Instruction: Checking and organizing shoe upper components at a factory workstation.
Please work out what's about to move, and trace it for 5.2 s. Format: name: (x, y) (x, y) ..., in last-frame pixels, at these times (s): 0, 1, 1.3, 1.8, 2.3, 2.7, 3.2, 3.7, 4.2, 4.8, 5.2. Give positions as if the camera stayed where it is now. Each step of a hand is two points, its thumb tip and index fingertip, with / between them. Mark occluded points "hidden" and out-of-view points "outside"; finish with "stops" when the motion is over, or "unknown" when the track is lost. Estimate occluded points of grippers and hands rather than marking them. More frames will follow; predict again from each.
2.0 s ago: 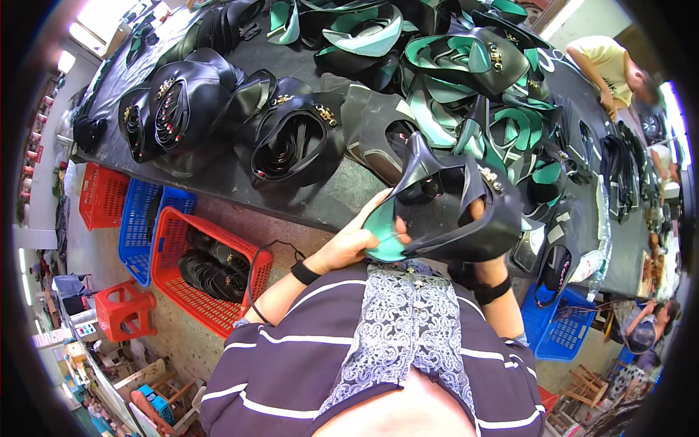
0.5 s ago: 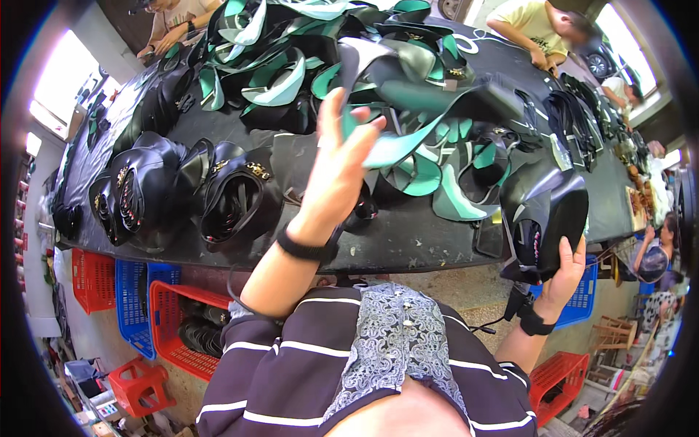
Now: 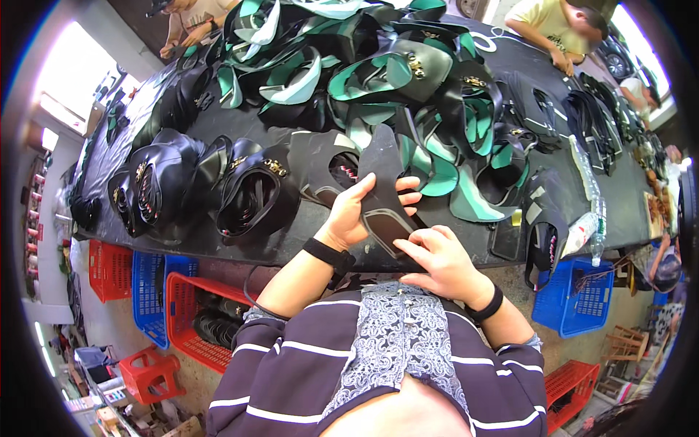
black shoe upper with green lining and gold buckle: (260, 191) (260, 191) (260, 191) (260, 191) (260, 191) (255, 195) (277, 213) (290, 240) (313, 219) (338, 210) (347, 213)
black shoe lining piece with tape patch: (384, 191) (342, 212) (348, 191) (336, 185) (314, 170) stops
left hand: (370, 170)/(410, 178) (287, 207)/(322, 216) (312, 181)/(320, 177) (306, 183)/(292, 170) (207, 239)/(219, 234) (225, 230)/(223, 218) (234, 270)/(257, 257) (265, 282)/(286, 272) (300, 258)/(316, 259) (317, 247)/(338, 247) (327, 246)/(350, 245)
right hand: (411, 266)/(402, 239) (392, 229)/(387, 211) (396, 192)/(392, 184) (386, 194)/(383, 185) (406, 178)/(403, 166) (352, 269)/(343, 266) (281, 257)/(270, 248) (290, 230)/(291, 199) (312, 209)/(330, 175) (349, 202)/(365, 178) (359, 207)/(374, 185)

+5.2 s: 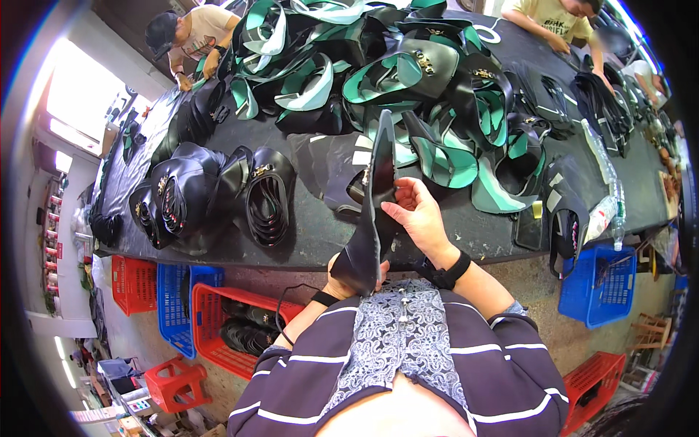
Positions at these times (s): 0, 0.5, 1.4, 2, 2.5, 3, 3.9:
black shoe upper with green lining and gold buckle: (371, 213) (421, 217) (423, 239) (423, 202) (428, 234) (414, 227) (393, 229)
black shoe lining piece with tape patch: hidden hidden (379, 240) (382, 214) (386, 251) (403, 244) (403, 205)
left hand: (354, 247)/(377, 244) (342, 248)/(375, 246) (361, 245)/(373, 215) (341, 235)/(374, 219) (352, 238)/(366, 218) (332, 244)/(360, 221) (357, 264)/(376, 213)
right hand: (383, 205)/(396, 183) (387, 205)/(385, 199) (390, 233)/(384, 228) (378, 258)/(366, 225) (371, 267)/(366, 261) (393, 272)/(385, 263) (422, 204)/(423, 208)

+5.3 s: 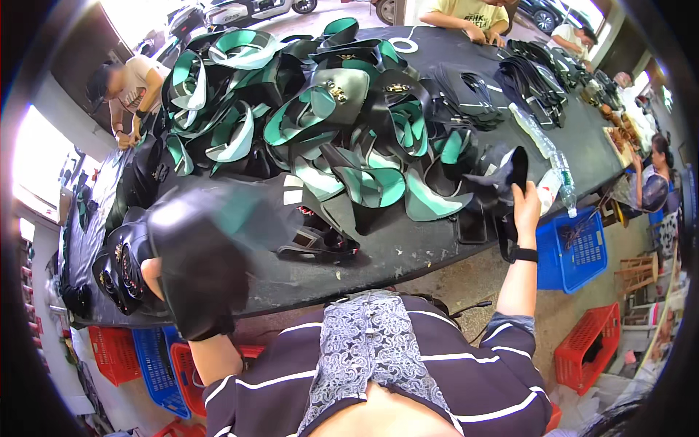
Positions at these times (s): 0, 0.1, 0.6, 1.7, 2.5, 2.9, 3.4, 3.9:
black shoe upper with green lining and gold buckle: (208, 251) (298, 239) (372, 101) (388, 120) stops
black shoe lining piece with tape patch: (500, 186) (486, 195) (468, 261) (295, 267) (342, 258) (407, 242) (329, 226) (427, 248)
left hand: (171, 273)/(203, 230) (203, 237)/(257, 200) (337, 119)/(304, 122) (290, 251)/(313, 234) (313, 236)/(351, 224) (378, 214)/(410, 214) (283, 211)/(319, 186) (394, 218)/(423, 219)
right hand: (520, 183)/(524, 186) (521, 186)/(520, 181) (492, 234)/(484, 223) (371, 280)/(343, 269) (373, 276)/(369, 230) (402, 247)/(389, 223) (350, 259)/(348, 237) (437, 286)/(404, 270)

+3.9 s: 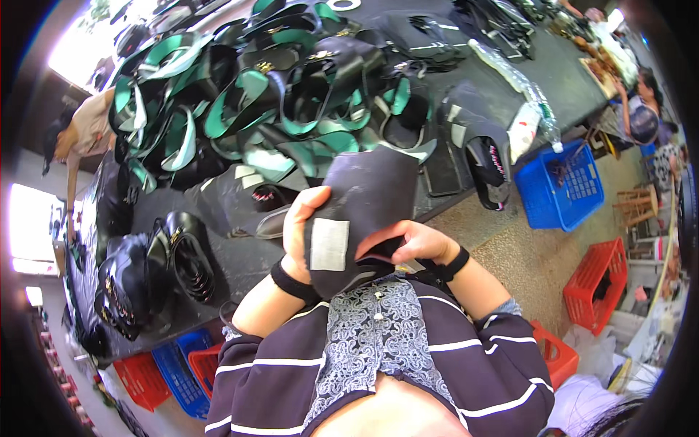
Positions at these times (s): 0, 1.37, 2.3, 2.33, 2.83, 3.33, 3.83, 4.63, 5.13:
black shoe lining piece with tape patch: (249, 202) (249, 202) (249, 202) (249, 202) (249, 202) (249, 202) (249, 202) (263, 199) (256, 182)
black shoe lining piece with tape patch: (360, 219) (494, 188) (478, 162) (478, 161) (492, 138) (474, 140) (469, 148) stops
thick stack of black lining pieces: (240, 202) (240, 202) (240, 202) (240, 202) (240, 202) (240, 202) (240, 202) (225, 215) (221, 200)
thin stack of black lining pieces: (478, 142) (478, 142) (478, 142) (478, 142) (494, 131) (473, 134) (471, 146) stops
left hand: (324, 190)/(361, 182) (503, 156)/(514, 149) (460, 128)/(453, 121) (459, 127)/(453, 120) (470, 91)/(465, 85) (452, 126)/(459, 105) (331, 199)/(337, 196) (235, 246)/(243, 237) (231, 220)/(234, 218)
right hand: (398, 253)/(363, 239) (503, 223)/(507, 213) (492, 188)/(502, 180) (492, 185)/(501, 176) (524, 161)/(524, 151) (531, 174)/(526, 168) (395, 211)/(386, 189) (319, 228)/(292, 201) (265, 212)/(244, 192)

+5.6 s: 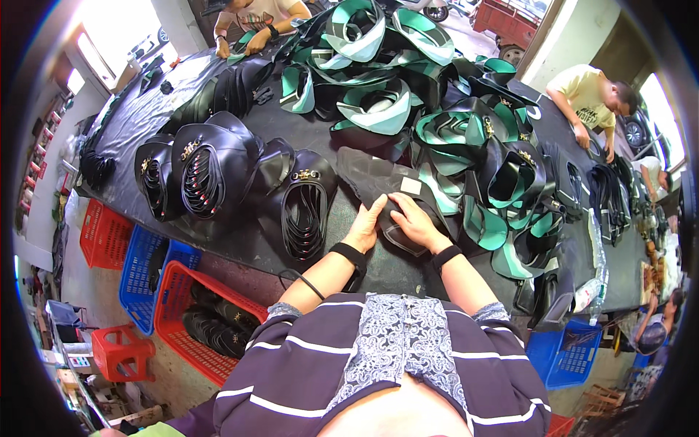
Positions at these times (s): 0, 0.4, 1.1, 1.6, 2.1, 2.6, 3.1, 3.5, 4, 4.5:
thick stack of black lining pieces: (393, 197) (377, 201) (376, 241) (360, 253) (335, 271) (244, 300) (213, 374) (215, 424) outside (160, 430)
thin stack of black lining pieces: (555, 290) (555, 290) (554, 284) (551, 280) (566, 282) (430, 281) (204, 307) (190, 318) (168, 354) (144, 357)
left hand: (383, 197)/(383, 192) (370, 200)/(382, 201) (367, 225)/(379, 221) (356, 250)/(363, 236) (316, 290)/(324, 269) (199, 336)/(202, 306) (182, 394)/(183, 380) outside/(199, 434) outside outside/(141, 428)
right hand: (393, 214)/(393, 194) (466, 240)/(475, 223) (562, 299)/(585, 296) (545, 293)/(575, 277) (567, 290)/(589, 280) (423, 335)/(425, 307) (207, 337)/(196, 310) (178, 318)/(182, 325) (158, 356)/(161, 362) (135, 357)/(136, 361)

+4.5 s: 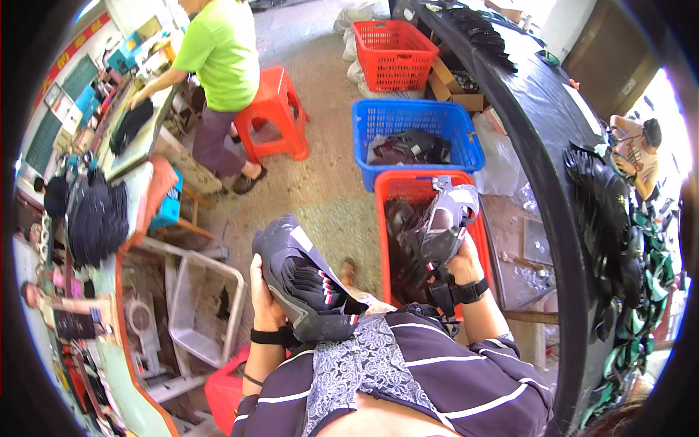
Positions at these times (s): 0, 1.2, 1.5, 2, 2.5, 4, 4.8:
thick stack of black lining pieces: (304, 279) (334, 60) (341, 41) (368, 35) (363, 47) (362, 49) (336, 35)
thin stack of black lining pieces: (444, 224) (405, 63) (406, 48) (420, 49) (412, 42) (407, 43) (375, 68)
left hand: (256, 255)/(277, 245) (322, 46)/(334, 50) (331, 28)/(341, 33) (368, 23)/(374, 31) (377, 46)/(375, 52) (377, 50)/(374, 53) (339, 29)/(340, 36)
right hand: (455, 218)/(440, 216) (398, 66)/(412, 66) (405, 46)/(416, 49) (415, 45)/(427, 52) (407, 37)/(416, 45) (405, 40)/(414, 46) (380, 66)/(377, 74)

